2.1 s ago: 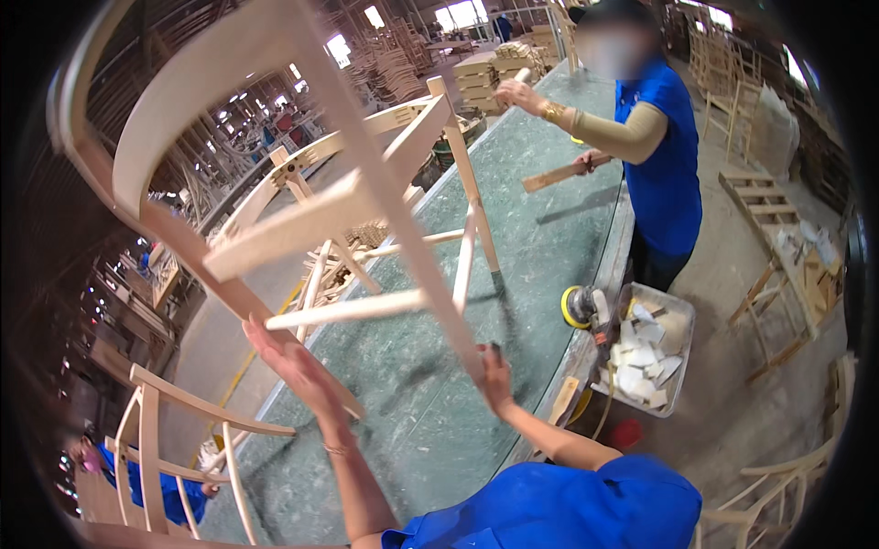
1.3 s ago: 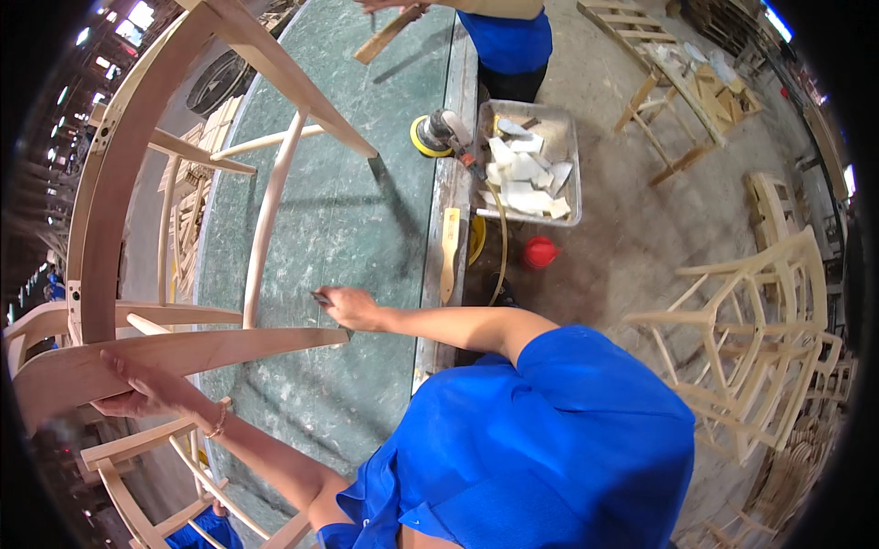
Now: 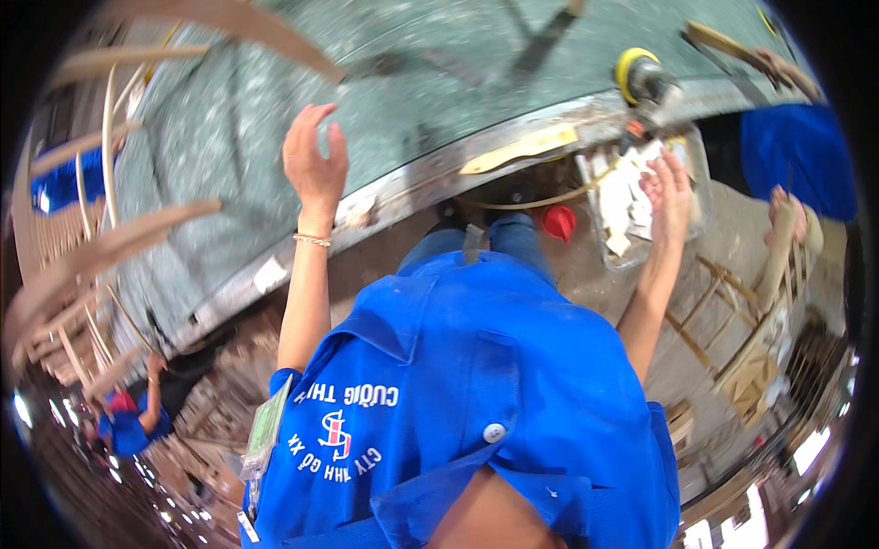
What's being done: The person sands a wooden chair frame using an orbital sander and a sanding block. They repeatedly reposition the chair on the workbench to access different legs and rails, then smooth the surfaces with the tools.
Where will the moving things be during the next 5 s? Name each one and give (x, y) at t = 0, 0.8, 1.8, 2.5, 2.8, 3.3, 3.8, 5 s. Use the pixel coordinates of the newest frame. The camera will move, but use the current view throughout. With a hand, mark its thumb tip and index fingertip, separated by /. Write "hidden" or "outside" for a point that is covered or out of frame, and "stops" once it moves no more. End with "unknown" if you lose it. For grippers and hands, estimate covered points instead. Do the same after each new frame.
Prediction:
thick wooden stick: (728, 48) (728, 48) (728, 48) (728, 48) (728, 48) (728, 48) (728, 48) (812, 154)
left hand: (332, 131)/(328, 114) (393, 118)/(370, 139) (513, 181)/(492, 192) (478, 293)/(465, 280) (448, 223)/(429, 204) (434, 184)/(428, 170) (481, 214)/(480, 194) unknown
right hand: (652, 160)/(654, 147) (544, 232)/(538, 251) (675, 210)/(661, 224) (669, 318)/(657, 323) (691, 328)/(683, 333) (738, 274)/(733, 279) (771, 187)/(779, 179) unknown

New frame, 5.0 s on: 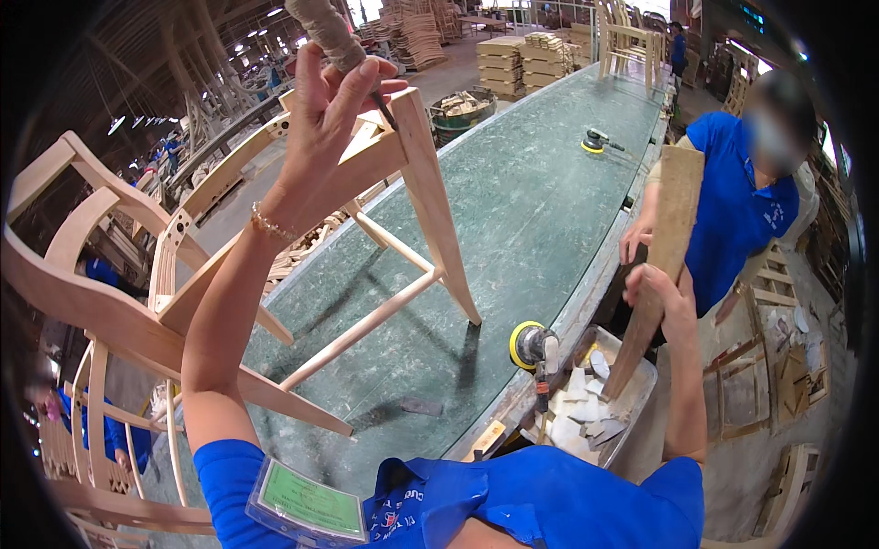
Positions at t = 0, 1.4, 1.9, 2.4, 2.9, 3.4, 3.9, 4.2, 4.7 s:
chisel with wrapped handle: (341, 48) (423, 54) (468, 71) (473, 61) (442, 43) (469, 54) (448, 48) (464, 49) (455, 36)
thick wooden stick: (657, 268) (642, 324) (619, 293) (656, 173) (711, 171) (701, 191) (733, 170) (721, 161) (693, 148)
left hand: (370, 61)/(360, 43) (434, 71)/(436, 35) (466, 103)/(474, 65) (464, 96)/(471, 60) (446, 60)/(444, 23) (465, 84)/(466, 48) (460, 79)/(458, 38) (463, 95)/(466, 47) (455, 81)/(457, 44)
right hand: (649, 268)/(650, 236) (641, 349)/(640, 283) (613, 327)/(624, 251) (645, 182)/(670, 78) (678, 174)/(726, 63) (681, 121)/(709, 53) (717, 169)/(738, 95) (695, 168)/(721, 90) (666, 165)/(684, 119)

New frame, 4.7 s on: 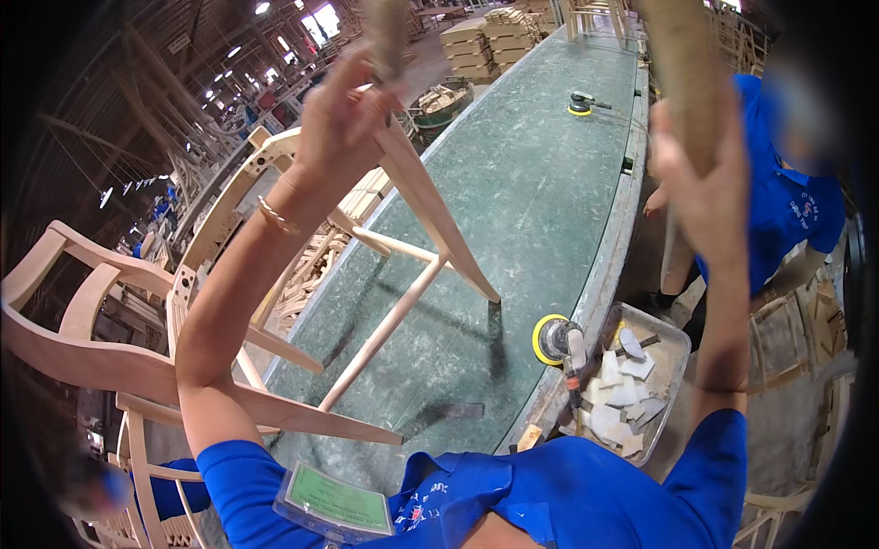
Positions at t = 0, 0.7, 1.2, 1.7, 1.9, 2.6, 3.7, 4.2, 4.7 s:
wooden chair frame: (288, 268) (288, 268) (288, 268) (288, 268) (288, 268) (288, 268) (269, 257) (265, 265) (262, 274)
chisel with wrapped handle: (386, 41) (387, 54) (396, 63) (451, 74) (457, 70) (358, 48) (511, 125) (514, 84) (479, 45)
thick wooden stick: (689, 110) (716, 134) (753, 186) (699, 176) (643, 146) (693, 324) (689, 344) (695, 343) (751, 204)
left hand: (400, 91)/(392, 49) (406, 79)/(397, 37) (410, 75)/(405, 31) (441, 110)/(447, 63) (434, 96)/(434, 70) (395, 103)/(349, 59) (497, 122)/(488, 105) (500, 95)/(482, 81) (480, 66)/(460, 62)
right hand: (660, 132)/(671, 71) (689, 145)/(703, 96) (765, 122)/(739, 81) (661, 177)/(653, 87) (630, 179)/(645, 123) (681, 355)/(704, 304) (677, 381)/(700, 327) (681, 380)/(705, 327) (735, 192)/(753, 168)

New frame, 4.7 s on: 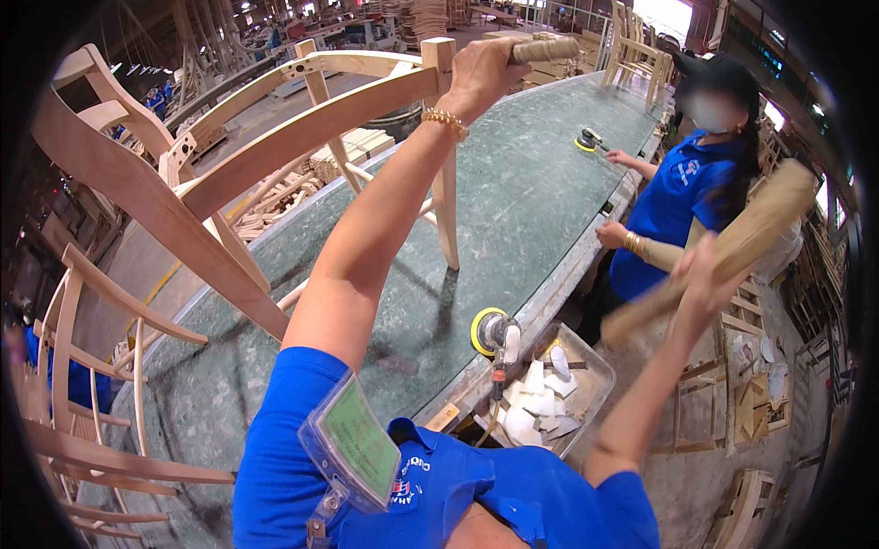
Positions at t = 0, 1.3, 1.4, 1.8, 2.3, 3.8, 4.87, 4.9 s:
wooden chair frame: (261, 165) (345, 203) stops
chisel with wrapped handle: (541, 51) hidden hidden (451, 439) hidden hidden hidden hidden
thick wooden stick: (714, 258) (477, 431) (465, 437) (454, 463) (518, 462) (583, 444) (581, 371) (582, 371)
wooden-handled brush: (442, 419) (442, 419) (442, 419) (442, 419) (431, 425) (552, 293) stops
left hand: (535, 66)/(519, 56) (444, 408)/(473, 416) (446, 422)/(471, 426) (446, 463)/(464, 459) (425, 450)/(417, 430) (569, 380)/(574, 354) outside/(622, 515) outside/(627, 516)
right hand: (703, 243)/(725, 233) (461, 451)/(480, 429) (451, 458)/(468, 436) (445, 480)/(450, 450) (504, 471)/(502, 448) (570, 441)/(582, 427) (577, 361)/(585, 344) (573, 358)/(582, 341)

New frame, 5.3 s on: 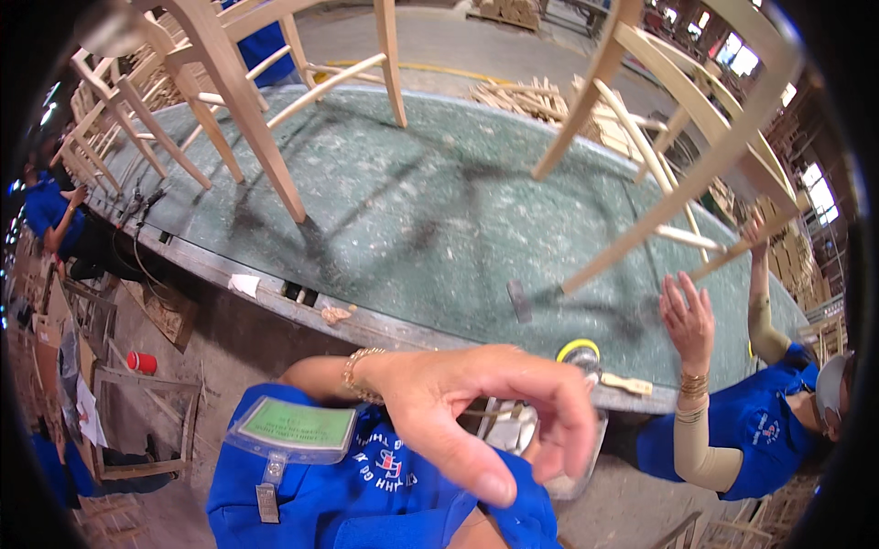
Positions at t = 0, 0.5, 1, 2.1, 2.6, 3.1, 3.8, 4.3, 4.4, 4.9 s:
wooden chair frame: (268, 55) (268, 55) (268, 55) (182, 42) (284, 31) (311, 25) (391, 10) (417, 27) stops
orbital sander with yellow pad: (580, 361) (570, 359) (415, 273) (420, 272) (434, 291) stops
left hand: (478, 515)/(562, 469) (394, 346)/(413, 322) (267, 211)/(278, 194) (152, 80)/(164, 51) (177, 61)/(191, 48) (214, 117)/(230, 127) (293, 29)/(294, 39) (325, 7)/(323, 19) (326, 5)/(325, 18) (330, 4)/(333, 19)
right hand: (557, 385)/(597, 382) (574, 363)/(607, 354) (441, 295)/(460, 262) (428, 280)/(459, 259) (414, 142)/(450, 120) (421, 165)/(449, 149) (465, 49)/(489, 57) (489, 15)/(498, 21) (494, 12)/(500, 23) (504, 6)/(503, 24)

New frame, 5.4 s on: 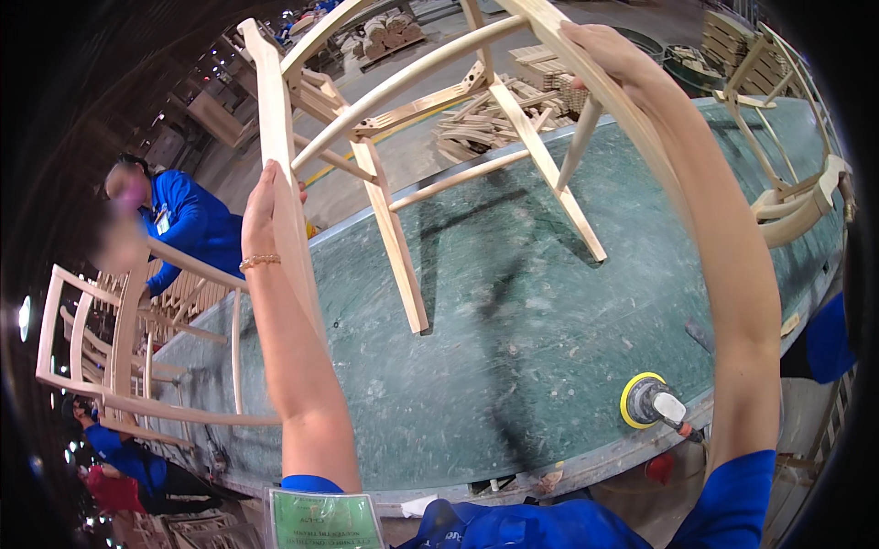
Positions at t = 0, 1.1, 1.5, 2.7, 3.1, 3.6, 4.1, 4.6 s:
wooden chair frame: (412, 103) (417, 156) (415, 154) (430, 182) (529, 177) (463, 267) (417, 329) (428, 160)
small crumpled beige wad: (549, 480) (549, 480) (549, 480) (549, 480) (549, 480) (549, 480) (545, 476) (492, 323)
left hand: (272, 158)/(292, 172) (274, 147)/(292, 161) (272, 149)/(290, 161) (250, 238)/(267, 249) (292, 244)/(300, 251) unknown
right hand: (558, 25)/(561, 48) (611, 55)/(609, 72) (621, 60)/(619, 79) (707, 130)/(689, 142) (711, 184)/(703, 159) (636, 434)/(642, 419) (547, 482)/(548, 466) (499, 293)/(484, 309)

